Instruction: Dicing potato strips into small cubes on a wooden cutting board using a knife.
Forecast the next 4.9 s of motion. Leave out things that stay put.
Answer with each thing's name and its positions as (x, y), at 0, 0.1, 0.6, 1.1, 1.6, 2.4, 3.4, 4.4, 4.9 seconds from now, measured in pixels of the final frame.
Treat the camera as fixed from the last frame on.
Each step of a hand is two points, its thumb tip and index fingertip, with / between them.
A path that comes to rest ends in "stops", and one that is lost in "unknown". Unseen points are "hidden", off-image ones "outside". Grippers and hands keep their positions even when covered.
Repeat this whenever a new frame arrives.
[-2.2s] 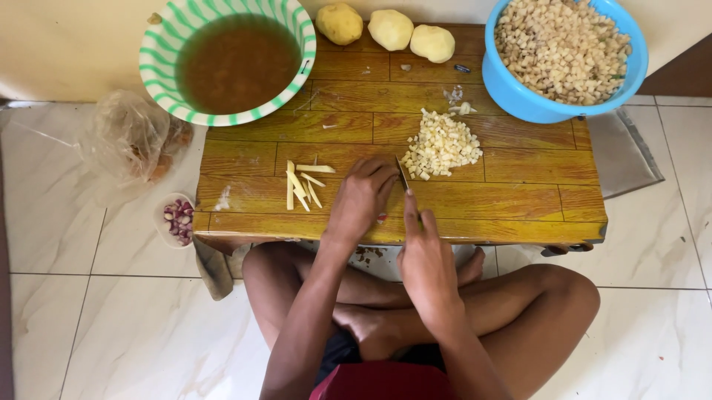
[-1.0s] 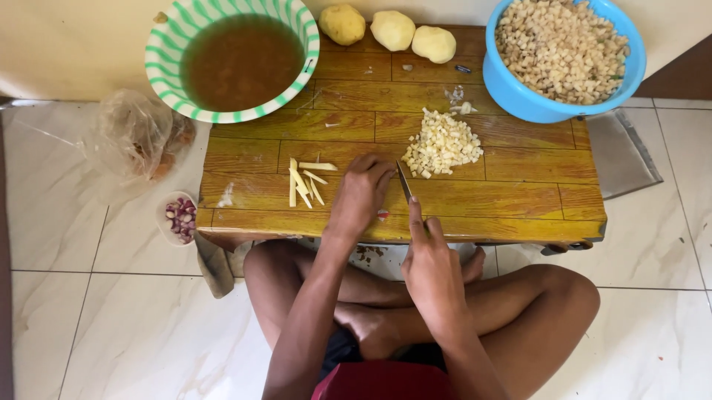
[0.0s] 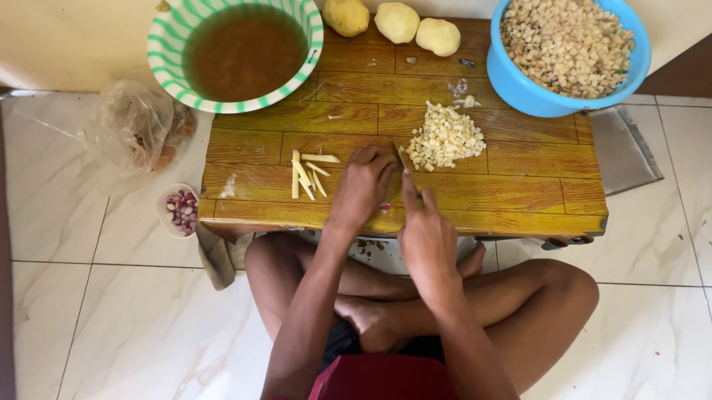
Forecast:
small knife with green handle: (405, 170) (414, 163) (423, 173) (416, 191) (410, 141) (418, 210) (422, 211) (417, 207) (413, 194)
thick potato strip: (320, 158) (320, 158) (320, 158) (331, 159) (365, 161) (357, 165) stops
left hand: (392, 167)/(396, 163) (392, 168)/(398, 162) (354, 160)/(367, 144) (325, 165)/(327, 159) (359, 168)/(360, 159) (306, 204)/(324, 188) (397, 183)/(397, 180) stops
right hand: (420, 217)/(410, 170) (424, 221)/(416, 166) (438, 211)/(426, 171) (430, 220)/(422, 190) (422, 164)/(418, 129) (427, 248)/(425, 209) (433, 256)/(429, 212) (427, 268)/(422, 210) (424, 248)/(421, 197)

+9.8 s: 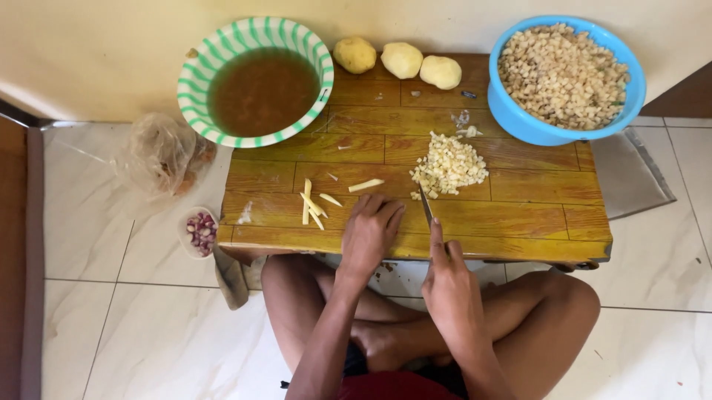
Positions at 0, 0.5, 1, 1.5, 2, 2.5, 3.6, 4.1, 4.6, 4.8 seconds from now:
small knife with green handle: (431, 218) (413, 218) (405, 224) (419, 212) (419, 215) (421, 199) (413, 201) (441, 228) (446, 241) (441, 240)
thick potato strip: (366, 184) (366, 184) (365, 180) (379, 184) (393, 189) (407, 193) hidden hidden (397, 206) (393, 207)
left hand: (398, 211)/(400, 205) (367, 195)/(365, 177) (360, 187)/(358, 185) (400, 197)/(402, 194) (403, 195)/(404, 192) (403, 194)/(405, 193) (403, 198)/(404, 192) (404, 206)/(431, 197) (390, 209)/(396, 205) (386, 207)/(393, 187)
right hand: (438, 270)/(438, 221) (430, 257)/(421, 217) (423, 266)/(409, 220) (434, 256)/(423, 216) (433, 256)/(423, 219) (434, 245)/(425, 204) (427, 245)/(414, 205) (454, 267)/(439, 230) (455, 266)/(454, 237) (451, 270)/(451, 238)

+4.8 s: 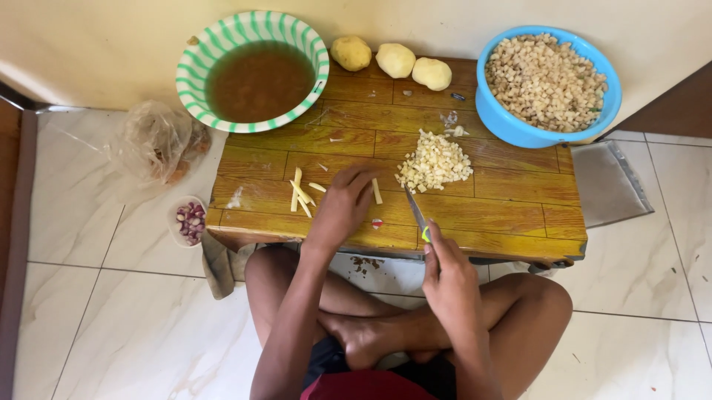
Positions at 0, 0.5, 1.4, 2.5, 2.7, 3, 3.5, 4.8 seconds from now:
small knife with green handle: (422, 223) (386, 204) (378, 193) (392, 207) (377, 205) (398, 208) (406, 209) (400, 206)
thick potato strip: (377, 191) (375, 181) (372, 176) (367, 183) (367, 183) (357, 188) hidden hidden
short split potato piece: hidden hidden hidden hidden (351, 188) (348, 187) (333, 174) (333, 174)
left hand: (370, 191)/(379, 172) (377, 194)/(376, 175) (372, 189)/(374, 173) (349, 195)/(348, 177) (343, 188)/(352, 178) (347, 189)/(355, 179) (389, 181)/(386, 181) (384, 186)/(386, 180)
right hand: (430, 253)/(431, 221) (397, 249)/(391, 206) (388, 248)/(383, 199) (403, 229)/(396, 200) (391, 231)/(380, 200) (409, 230)/(402, 199) (415, 240)/(411, 209) (408, 258)/(406, 210)

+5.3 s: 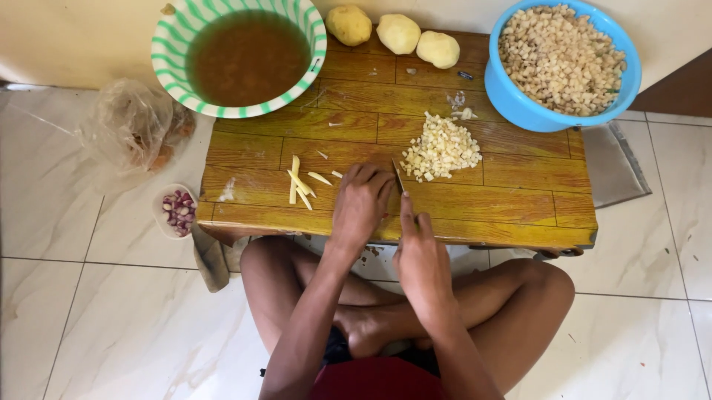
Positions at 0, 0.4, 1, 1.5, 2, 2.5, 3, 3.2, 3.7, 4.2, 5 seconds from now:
small knife with green handle: (403, 191) (406, 202) (400, 190) (402, 203) (404, 191) (400, 199) (407, 197) (400, 199) (393, 191) (389, 197) (414, 202)
short split potato piece: (337, 174) (337, 174) (337, 174) (337, 174) (337, 174) (337, 174) (337, 174) (337, 174) (337, 174) (359, 175) (390, 176)
left hand: (392, 181)/(392, 179) (389, 182)/(390, 180) (389, 180)/(390, 178) (387, 184)/(392, 181) (386, 182)/(388, 178) (387, 184)/(391, 180) (387, 183)/(387, 181) (381, 187)/(384, 179) (384, 183)/(385, 180) (353, 175)/(367, 156) (382, 177)/(382, 172)
right hand: (411, 243)/(407, 195) (414, 254)/(409, 205) (411, 243)/(405, 194) (411, 252)/(406, 205) (413, 244)/(407, 194) (410, 251)/(404, 202) (417, 247)/(411, 198) (409, 254)/(407, 201) (408, 244)/(398, 195) (405, 240)/(394, 199) (424, 224)/(417, 196)

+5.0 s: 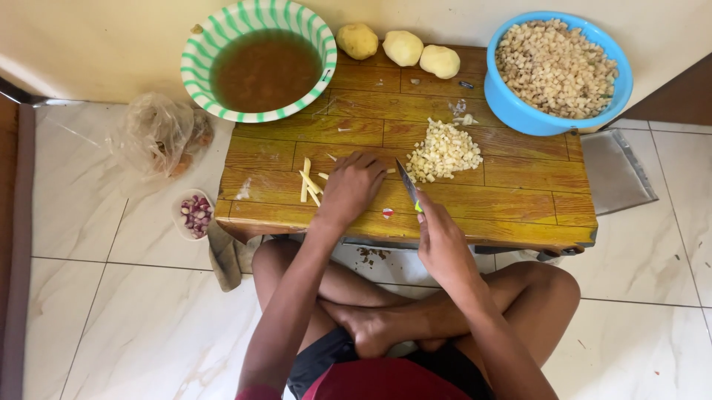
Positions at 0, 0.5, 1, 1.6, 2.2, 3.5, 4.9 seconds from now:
small knife with green handle: (414, 196) (407, 186) (401, 186) (403, 176) (394, 184) (398, 173) (411, 184)
left hand: (384, 174)/(384, 170) (390, 170)/(391, 168) (389, 171)/(389, 169) (382, 172)/(388, 165) (382, 175)/(388, 166) (381, 178)/(380, 173) (316, 174)/(336, 156)
right hand: (424, 217)/(417, 190) (420, 231)/(410, 190) (413, 235)/(405, 187) (414, 219)/(408, 173) (408, 232)/(398, 183) (412, 213)/(403, 172) (421, 206)/(417, 175)

